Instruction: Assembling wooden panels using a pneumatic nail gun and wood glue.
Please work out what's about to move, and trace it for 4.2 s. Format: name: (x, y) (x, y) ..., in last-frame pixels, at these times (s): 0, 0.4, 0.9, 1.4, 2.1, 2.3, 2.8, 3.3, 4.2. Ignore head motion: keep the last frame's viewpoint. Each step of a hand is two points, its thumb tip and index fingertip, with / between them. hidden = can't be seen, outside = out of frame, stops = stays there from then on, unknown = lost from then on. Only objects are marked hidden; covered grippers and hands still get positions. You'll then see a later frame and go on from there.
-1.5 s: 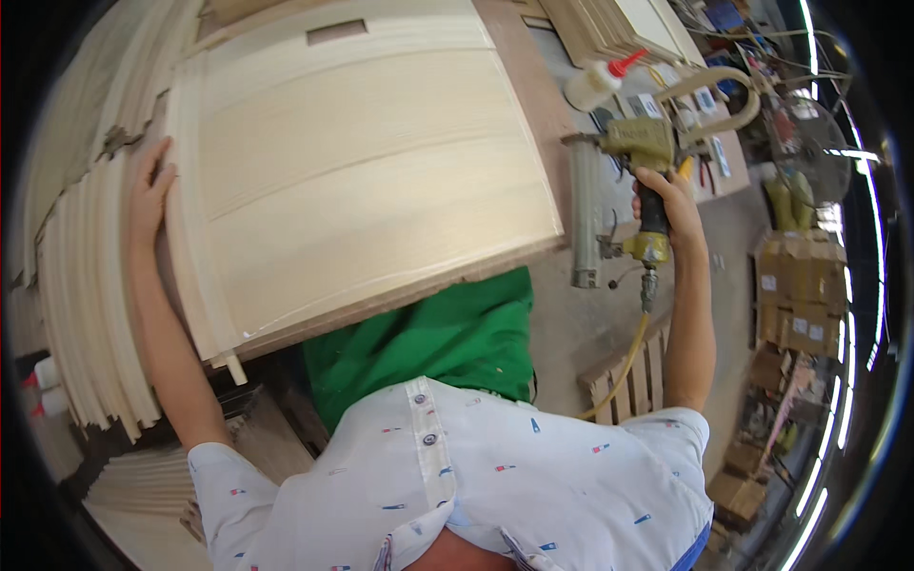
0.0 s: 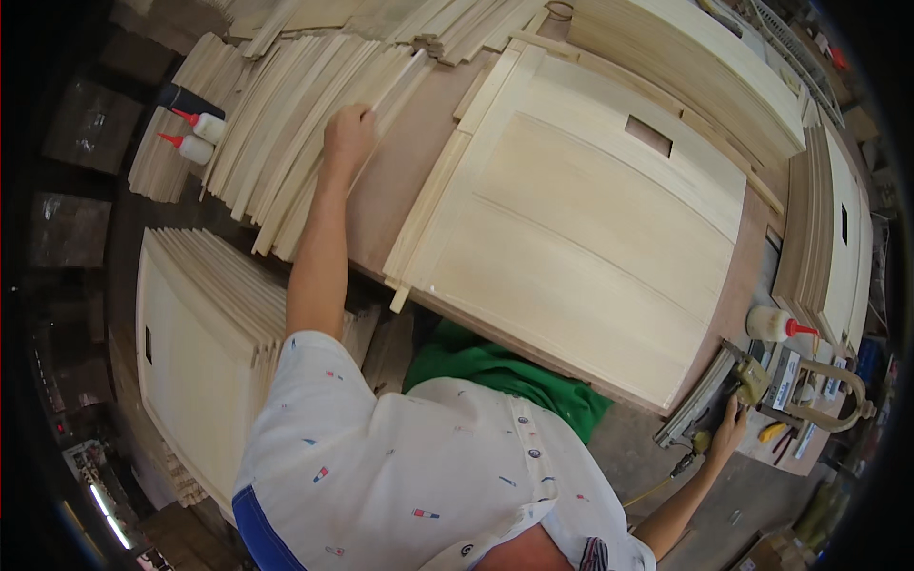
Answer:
olive-green pneumatic nail gun: (731, 390) (705, 391) (705, 391) (705, 391) (705, 391) (705, 391) (705, 391) (755, 380) (773, 196)
long thin wooden strip: (374, 117) (474, 130) (680, 191) (659, 113) (672, 122) (685, 126) (674, 116) (661, 115) (646, 104)
left hand: (371, 116)/(367, 110) (475, 133)/(475, 129) (668, 200)/(678, 192) (624, 97)/(627, 91) (611, 92)/(614, 89) (617, 93)/(622, 90) (692, 146)/(698, 135) (695, 145)/(699, 140) (701, 153)/(704, 134)
right hand: (735, 400)/(742, 402) (757, 367)/(758, 349) (768, 294)/(767, 284) (754, 185)/(750, 185) (737, 179)/(734, 176) (744, 185)/(740, 183) (731, 421)/(738, 425) (744, 390)/(742, 390) (772, 188)/(770, 199)

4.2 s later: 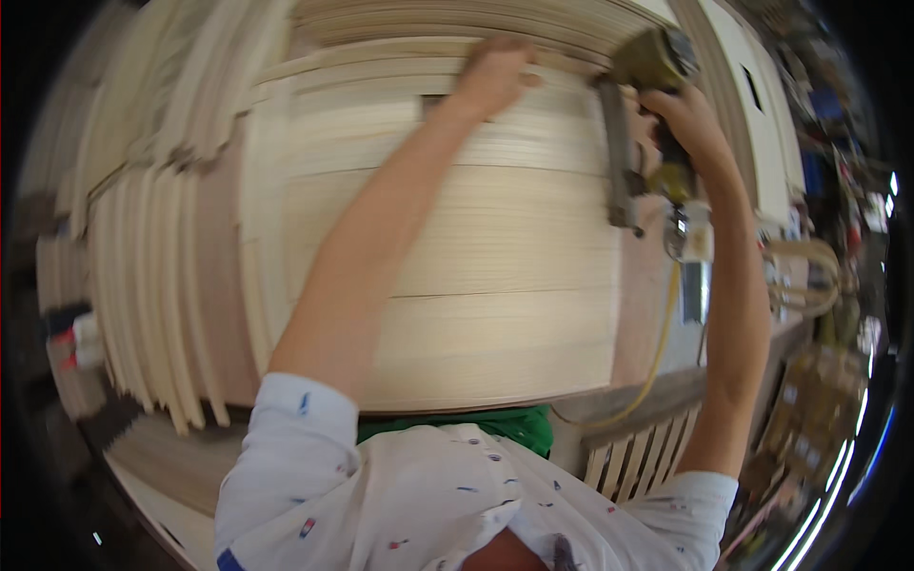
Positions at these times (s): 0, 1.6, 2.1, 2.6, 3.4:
olive-green pneumatic nail gun: (650, 107) (393, 67) (554, 77) (611, 116) (702, 302)
left hand: (537, 82)/(532, 58) (340, 116)/(318, 90) (335, 121)/(314, 96) (324, 111)/(318, 96) (209, 257)/(192, 248)
right hand: (644, 95)/(647, 106) (358, 35)/(367, 40) (538, 61)/(551, 68) (613, 113)/(623, 125) (706, 299)/(706, 311)

